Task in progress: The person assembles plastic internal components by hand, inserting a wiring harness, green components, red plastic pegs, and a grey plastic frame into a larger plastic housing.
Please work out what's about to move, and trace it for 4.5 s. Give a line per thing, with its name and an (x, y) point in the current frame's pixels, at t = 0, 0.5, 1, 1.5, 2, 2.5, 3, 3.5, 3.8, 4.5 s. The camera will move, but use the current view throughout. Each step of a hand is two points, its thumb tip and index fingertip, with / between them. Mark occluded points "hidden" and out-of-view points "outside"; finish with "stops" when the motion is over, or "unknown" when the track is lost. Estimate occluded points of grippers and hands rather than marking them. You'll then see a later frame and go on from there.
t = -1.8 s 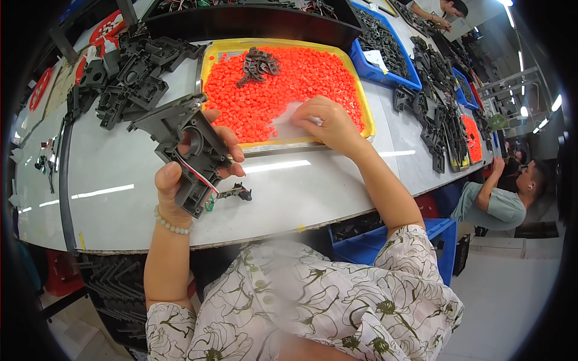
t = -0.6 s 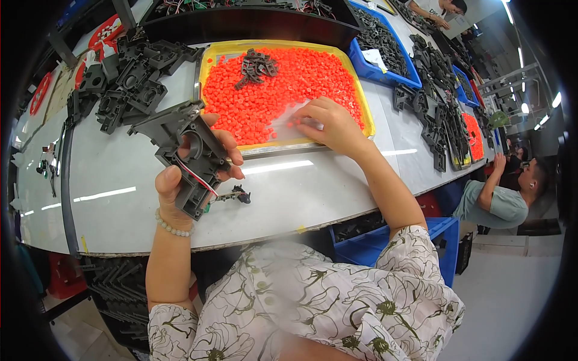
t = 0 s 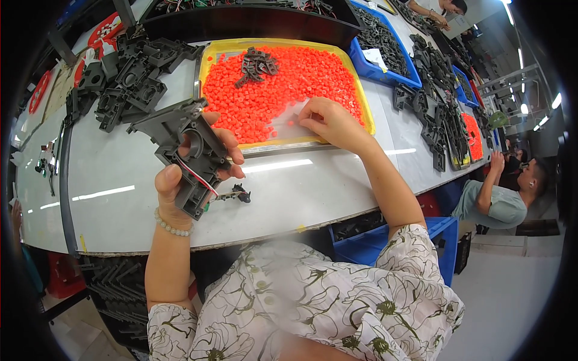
grey plastic housing: (188, 152) (188, 153) (188, 150) (190, 152) (190, 154) (190, 152) (190, 150) (200, 165) (202, 165) (188, 153)
small red plastic peg: hidden hidden hidden hidden hidden hidden (274, 147) (255, 150) (245, 152) (217, 158)
right hand: (305, 121)/(305, 119) (307, 117)/(303, 113) (298, 102)/(297, 100) (306, 110)/(305, 107) (304, 120)/(305, 114) (306, 122)/(299, 115) (292, 151)/(280, 145) (260, 184)/(247, 170) (253, 182)/(240, 168) (244, 169)/(228, 159)

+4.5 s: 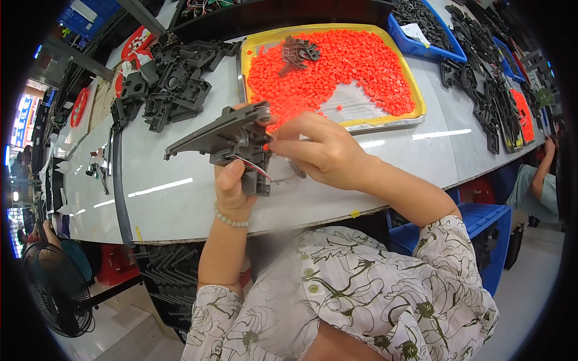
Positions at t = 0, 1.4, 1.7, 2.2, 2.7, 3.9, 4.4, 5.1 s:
grey plastic housing: (237, 144) (223, 154) (229, 155) (231, 159) (238, 163) (242, 179) (240, 188) (247, 193)
wiring harness with green component: (284, 178) (290, 165) (288, 168) (294, 161) (275, 158) (292, 158) (274, 165) (279, 166)
left hand: (236, 164)/(244, 104) (207, 172)/(238, 106) (225, 164)/(240, 109) (253, 162)/(241, 114) (260, 163)/(247, 116) (261, 190)/(243, 123) (263, 200)/(234, 131) (279, 202)/(242, 139)
right hand: (295, 156)/(278, 148) (290, 184)/(282, 160) (295, 180)/(288, 155) (305, 165)/(297, 146) (291, 166)/(295, 155) (291, 167)/(289, 151) (298, 180)/(302, 167) (289, 179)/(297, 165)

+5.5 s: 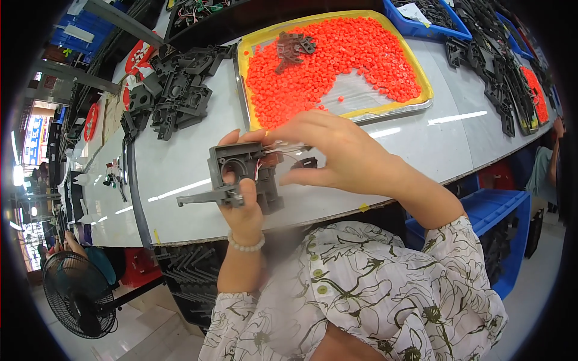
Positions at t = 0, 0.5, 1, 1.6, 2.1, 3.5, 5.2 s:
grey plastic housing: (239, 176) (239, 175) (240, 174) (238, 172) (241, 169) (243, 171) (220, 178)
wiring harness with green component: (289, 153) (301, 150) (304, 142) (302, 145) (299, 146) (298, 158) (275, 181)
left hand: (245, 184)/(235, 130) (232, 185)/(235, 125) (239, 181)/(236, 126) (239, 177)/(239, 124) (246, 172)/(244, 123) (268, 170)/(248, 131) (238, 174)/(220, 148)
right hand: (292, 170)/(286, 140) (316, 149)/(306, 139) (324, 135)/(316, 124) (323, 142)/(315, 134) (321, 149)/(308, 130) (290, 164)/(280, 151) (286, 189)/(284, 173)

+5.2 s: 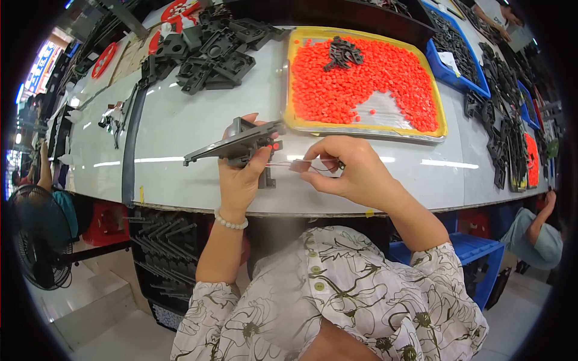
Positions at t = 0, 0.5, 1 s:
grey plastic housing: (246, 146) (240, 151) (217, 159)
wiring harness with green component: (303, 164) (302, 180) (276, 177)
left hand: (269, 147)/(254, 117) (274, 159)/(250, 122) (256, 169)/(229, 132)
right hand: (311, 175)/(314, 160) (272, 152)/(263, 136) (249, 155)/(239, 144)

